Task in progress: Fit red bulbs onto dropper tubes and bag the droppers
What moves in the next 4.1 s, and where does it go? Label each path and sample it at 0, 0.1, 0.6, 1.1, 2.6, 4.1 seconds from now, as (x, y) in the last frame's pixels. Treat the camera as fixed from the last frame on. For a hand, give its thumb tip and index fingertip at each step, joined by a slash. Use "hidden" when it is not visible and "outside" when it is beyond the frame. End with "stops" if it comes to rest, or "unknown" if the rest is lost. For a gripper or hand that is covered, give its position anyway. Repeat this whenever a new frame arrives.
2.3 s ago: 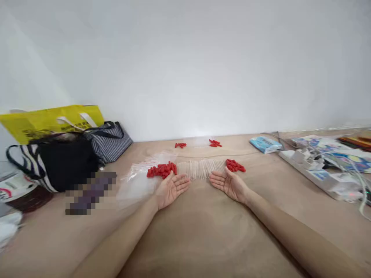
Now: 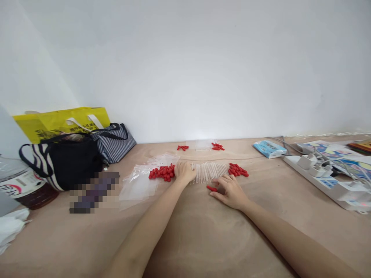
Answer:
red rubber bulb: (212, 188) (213, 188) (213, 185) (211, 178) (209, 185) (212, 189)
left hand: (194, 168)/(191, 170) (194, 168)/(191, 170) (195, 164)/(194, 165) (192, 182)/(196, 182) (196, 188)/(202, 186) (196, 188)/(196, 191)
right hand: (211, 193)/(212, 185) (211, 192)/(211, 185) (213, 187)/(212, 187) (211, 181)/(206, 179) (206, 188)/(203, 188) (207, 192)/(205, 191)

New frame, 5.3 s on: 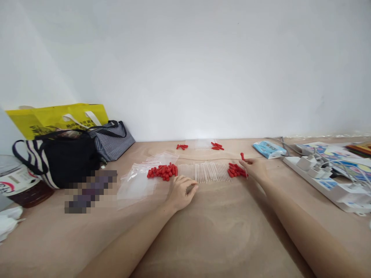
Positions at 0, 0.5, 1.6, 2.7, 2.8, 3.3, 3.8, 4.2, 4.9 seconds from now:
red rubber bulb: (242, 156) (237, 164) stops
clear dropper tube: (246, 166) (243, 174) hidden (246, 177) stops
red rubber bulb: hidden hidden (240, 175) (211, 181) (209, 185) (208, 187) (209, 189) (208, 193) (207, 192)
clear dropper tube: hidden hidden hidden (198, 179) (196, 183) (197, 187) (199, 189) (200, 192) (199, 192)
left hand: (197, 187)/(198, 187) (197, 188)/(198, 189) (195, 178)/(192, 177) (191, 181)/(192, 183) (189, 186)/(193, 186) (190, 188)/(195, 189) (190, 191)/(197, 191) (192, 193)/(198, 194) (195, 191)/(198, 190)
right hand: (240, 161)/(241, 162) (241, 166)/(241, 170) (241, 180)/(243, 176) (208, 184)/(205, 181) (208, 187)/(203, 186) (206, 190)/(204, 190) (206, 191)/(204, 194) (208, 195)/(205, 194) (206, 194)/(203, 190)

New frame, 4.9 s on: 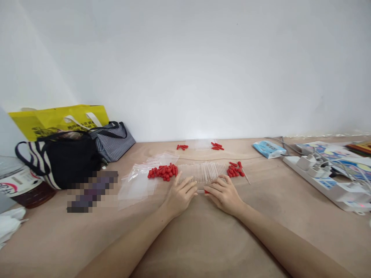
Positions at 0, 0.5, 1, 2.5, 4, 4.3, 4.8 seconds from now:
red rubber bulb: (207, 192) (206, 194) (205, 191) (208, 181) (240, 164) stops
clear dropper tube: (199, 192) (199, 193) (198, 192) (197, 186) (247, 175) stops
red rubber bulb: hidden hidden hidden hidden hidden (215, 181) (210, 193)
left hand: (196, 191)/(199, 190) (197, 193)/(199, 196) (196, 192)/(200, 193) (196, 191)/(202, 185) (194, 187)/(194, 187) (204, 175)/(199, 176) (209, 176)/(203, 174)
right hand: (207, 194)/(203, 190) (205, 195)/(203, 194) (204, 192)/(202, 191) (200, 185)/(199, 182) (238, 166)/(245, 174) (219, 184)/(222, 185) (212, 196)/(217, 196)

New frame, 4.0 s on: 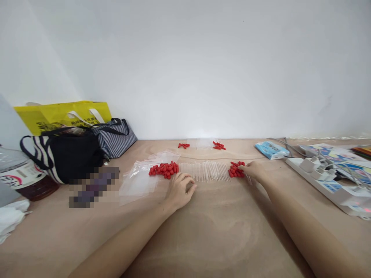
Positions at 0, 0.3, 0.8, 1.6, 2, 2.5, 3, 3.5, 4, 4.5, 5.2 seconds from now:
red rubber bulb: hidden (216, 180) (212, 192) (212, 192) (215, 186) (212, 186) (212, 187) (213, 192) (210, 192) (210, 188) (212, 174)
left hand: (194, 186)/(194, 185) (204, 174)/(200, 174) (209, 175)/(204, 173) (194, 193)/(193, 189) (197, 186)/(195, 189) (199, 187)/(203, 188) (198, 187)/(203, 189) (199, 190)/(201, 193) (200, 190)/(202, 193) (197, 188)/(197, 192) (198, 185)/(200, 193)
right hand: (239, 166)/(246, 174) (220, 183)/(223, 185) (213, 195)/(217, 195) (212, 195)/(209, 192) (213, 189)/(211, 190) (211, 188)/(205, 188) (210, 190)/(205, 191) (209, 194)/(206, 194) (206, 193)/(204, 194) (210, 190)/(207, 189) (207, 182)/(207, 181)

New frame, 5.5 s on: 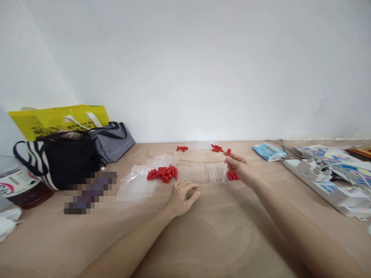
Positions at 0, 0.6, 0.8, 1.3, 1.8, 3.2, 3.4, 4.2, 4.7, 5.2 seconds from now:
red rubber bulb: (228, 153) (236, 163) stops
clear dropper tube: (225, 169) (242, 175) stops
red rubber bulb: hidden hidden hidden (241, 177) (217, 171) (194, 187) (193, 185) (195, 186) (194, 191) (197, 197)
clear dropper tube: hidden hidden hidden hidden hidden hidden (218, 167) (205, 187) (203, 193) (204, 197)
left hand: (199, 193)/(201, 189) (199, 198)/(202, 198) (200, 198)/(202, 198) (199, 198)/(201, 198) (198, 192)/(200, 187) (196, 189)/(198, 189) (195, 187)/(197, 188) (196, 188)/(198, 188) (198, 191)/(199, 195) (201, 198)/(201, 202)
right hand: (226, 159)/(222, 157) (239, 164)/(242, 166) (240, 172)/(244, 175) (243, 180)/(244, 180) (223, 177)/(221, 178) unknown

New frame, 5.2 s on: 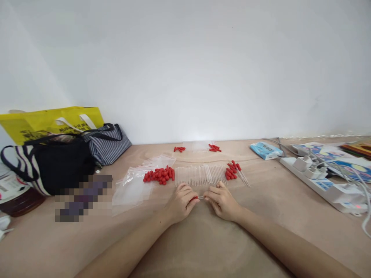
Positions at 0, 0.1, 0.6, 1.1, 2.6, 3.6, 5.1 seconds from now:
red rubber bulb: (194, 198) (195, 199) (194, 194) (241, 161) hidden (237, 165) (237, 165)
clear dropper tube: (202, 198) (203, 199) (201, 194) (247, 170) hidden (244, 177) (244, 177)
clear dropper tube: hidden hidden hidden hidden hidden (211, 173) (202, 190)
left hand: (199, 199)/(199, 204) (199, 200)/(199, 204) (195, 195)/(197, 189) (192, 197)/(194, 194) (193, 196)/(195, 192) (198, 194)/(202, 195) (196, 189)/(198, 191)
right hand: (207, 197)/(203, 200) (207, 198)/(203, 201) (208, 195)/(204, 194) (245, 170)/(245, 167) unknown

